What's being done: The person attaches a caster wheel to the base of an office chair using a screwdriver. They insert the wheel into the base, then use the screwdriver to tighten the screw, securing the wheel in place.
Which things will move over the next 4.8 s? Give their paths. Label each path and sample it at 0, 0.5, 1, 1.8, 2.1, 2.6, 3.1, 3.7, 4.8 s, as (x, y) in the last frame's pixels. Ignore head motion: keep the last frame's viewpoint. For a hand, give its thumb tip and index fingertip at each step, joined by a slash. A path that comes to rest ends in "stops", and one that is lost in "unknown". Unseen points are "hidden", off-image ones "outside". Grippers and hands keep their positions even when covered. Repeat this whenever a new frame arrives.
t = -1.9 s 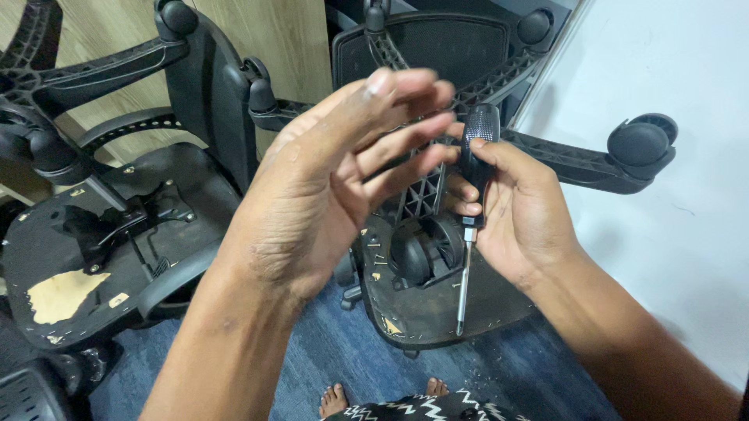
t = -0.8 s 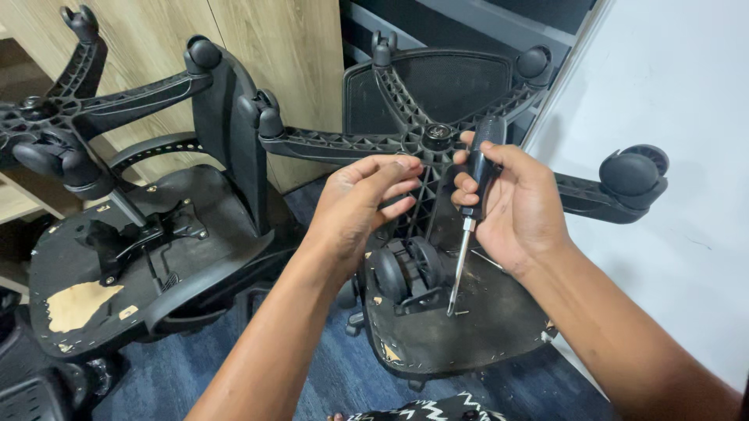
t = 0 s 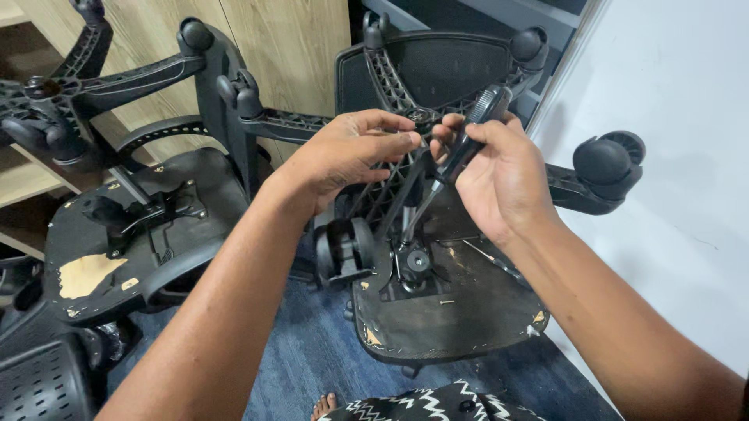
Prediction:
black-handled screwdriver: (449, 171) (453, 169) (444, 159) (442, 155) (444, 130) (464, 159) (452, 148) (406, 142) (366, 127)
black five-legged chair base with casters: (419, 124) (419, 125) (418, 120) (419, 124) (425, 123) (414, 128) (409, 131) (408, 126) (395, 137)
left hand: (415, 141)/(413, 133) (429, 176)/(429, 162) (430, 181)/(435, 165) (424, 178)/(425, 173) (406, 151)/(420, 132) (392, 226)/(395, 179) (350, 222)/(360, 171) (330, 172)/(339, 168) (361, 160)/(358, 149)
right hand: (474, 128)/(478, 112) (482, 125)/(488, 103) (479, 110)/(483, 91) (481, 110)/(491, 75) (495, 105)/(517, 77) (506, 144)/(513, 133) (481, 145)/(495, 123) (417, 149)/(432, 115) (352, 113)/(366, 77)

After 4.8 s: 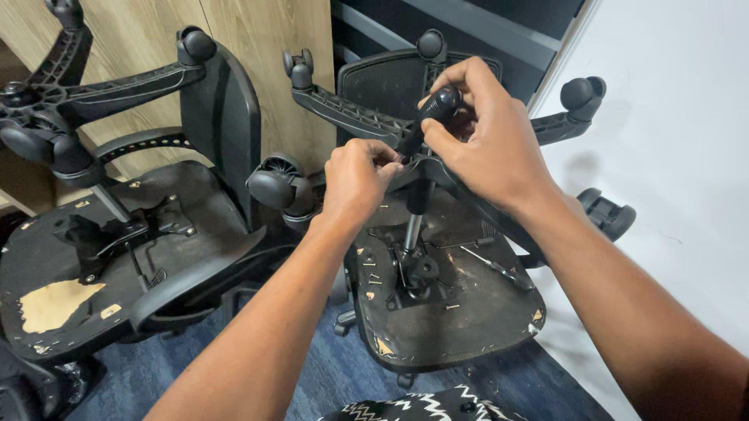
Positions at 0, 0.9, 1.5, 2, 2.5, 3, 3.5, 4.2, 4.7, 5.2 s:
black-handled screwdriver: (417, 137) (399, 141) (406, 137) (404, 141) (401, 141) (398, 138) (399, 132) (396, 135) (390, 136) (395, 131)
left hand: (398, 169)/(393, 159) (396, 168)/(385, 156) (400, 167)/(390, 157) (393, 165)/(385, 157) (396, 164)/(388, 150) (401, 160)/(393, 136) (406, 151)/(401, 130) (406, 157)/(391, 142) (405, 154)/(386, 142) (406, 149)/(385, 136)
right hand: (424, 122)/(438, 89) (399, 126)/(402, 91) (403, 110)/(411, 87) (402, 123)/(419, 83) (405, 117)/(418, 88) (404, 118)/(400, 91) (394, 113)/(391, 92) (375, 110)/(378, 82) (380, 112)/(377, 84) (378, 109)/(386, 84)

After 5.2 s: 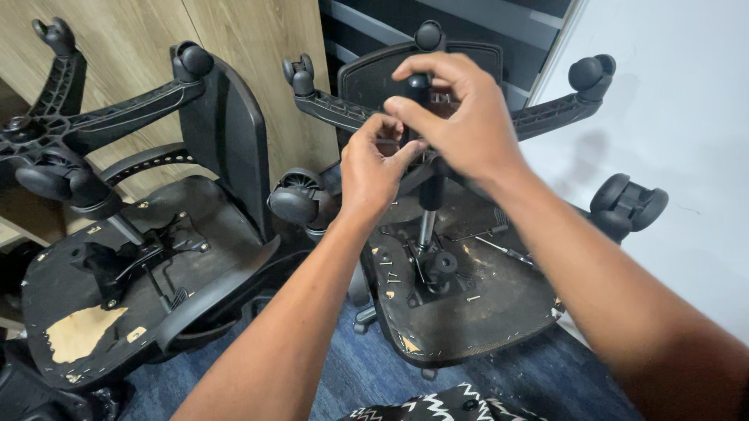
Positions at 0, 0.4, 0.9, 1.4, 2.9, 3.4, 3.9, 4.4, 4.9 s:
black-handled screwdriver: (412, 129) (416, 122) (419, 121) (412, 125) (417, 129) (465, 109) (572, 88) (541, 90) (533, 82)
black five-legged chair base with casters: (433, 143) (433, 143) (433, 143) (433, 143) (426, 140) (465, 138) (457, 145) (441, 135) (437, 132)
left hand: (423, 145)/(400, 134) (425, 144)/(417, 129) (423, 138)/(419, 119) (427, 145)/(411, 117) (429, 141)/(421, 109) (476, 122)/(461, 99) (498, 165)/(469, 111) (489, 142)/(487, 115) (493, 127)/(489, 120)
right hand: (397, 109)/(403, 82) (413, 94)/(397, 73) (415, 91)/(423, 65) (401, 94)/(408, 68) (419, 92)/(426, 75) (479, 70)/(481, 39) (597, 41)/(615, 11) (590, 51)/(606, 24) (564, 47)/(570, 22)

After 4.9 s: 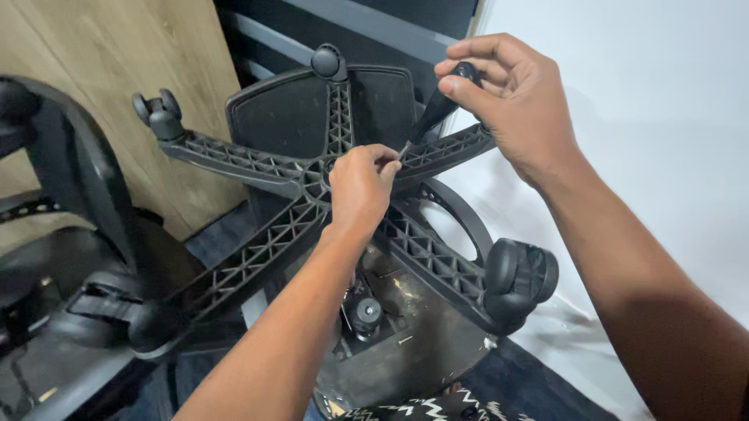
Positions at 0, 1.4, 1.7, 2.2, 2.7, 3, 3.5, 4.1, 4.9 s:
black-handled screwdriver: (428, 119) (470, 95) (463, 91) (458, 81) (442, 105) (443, 104) (439, 103) (444, 103) (444, 96)
black five-legged chair base with casters: (335, 175) (359, 164) (361, 155) stops
left hand: (398, 165)/(394, 157) (442, 130)/(430, 123) (441, 125)/(431, 120) (440, 122)/(426, 108) (431, 137)/(420, 126) (430, 135)/(417, 130) (432, 135)/(423, 129) (442, 128)/(436, 107) (440, 127)/(423, 115)
right hand: (447, 86)/(452, 53) (505, 57)/(509, 33) (497, 55)/(488, 31) (490, 38)/(479, 10) (465, 69)/(454, 25) (469, 65)/(455, 23) (460, 76)/(449, 54) (465, 71)/(448, 52) (466, 58)/(451, 38)

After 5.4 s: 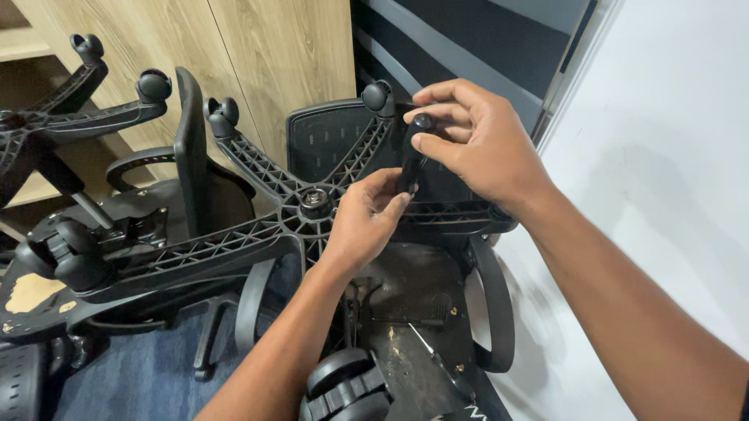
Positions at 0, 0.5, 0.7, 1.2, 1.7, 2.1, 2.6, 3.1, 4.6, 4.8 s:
right hand: (417, 139)/(417, 100) (408, 136)/(411, 98) (404, 138)/(393, 113) (410, 128)/(411, 103) (423, 125)/(413, 107) (416, 125)/(413, 99) (409, 126)/(404, 100) (398, 139)/(394, 114) (413, 140)/(404, 119) (425, 144)/(403, 109)

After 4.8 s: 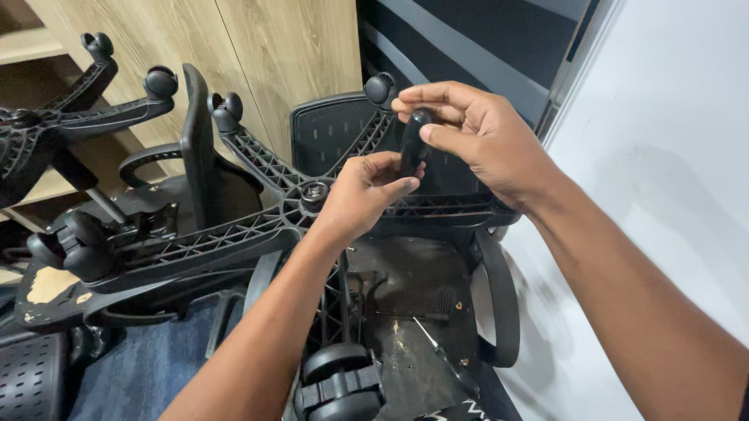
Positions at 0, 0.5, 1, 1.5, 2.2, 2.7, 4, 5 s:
black-handled screwdriver: (410, 158) (416, 164) (418, 178) (426, 164) (378, 265) (356, 292) (350, 296) (357, 280)
left hand: (418, 183)/(421, 171) (410, 188)/(410, 168) (410, 201)/(405, 177) (351, 315)/(338, 270) (334, 285)/(323, 241) (313, 292)/(323, 290) (316, 294)/(328, 285) (334, 299)/(334, 291)
right hand: (421, 132)/(399, 97) (434, 144)/(413, 108) (435, 172)/(418, 135) (447, 111)/(442, 86) (383, 254)/(373, 231) (358, 300)/(349, 284) (339, 307)/(337, 291) (352, 293)/(355, 279)

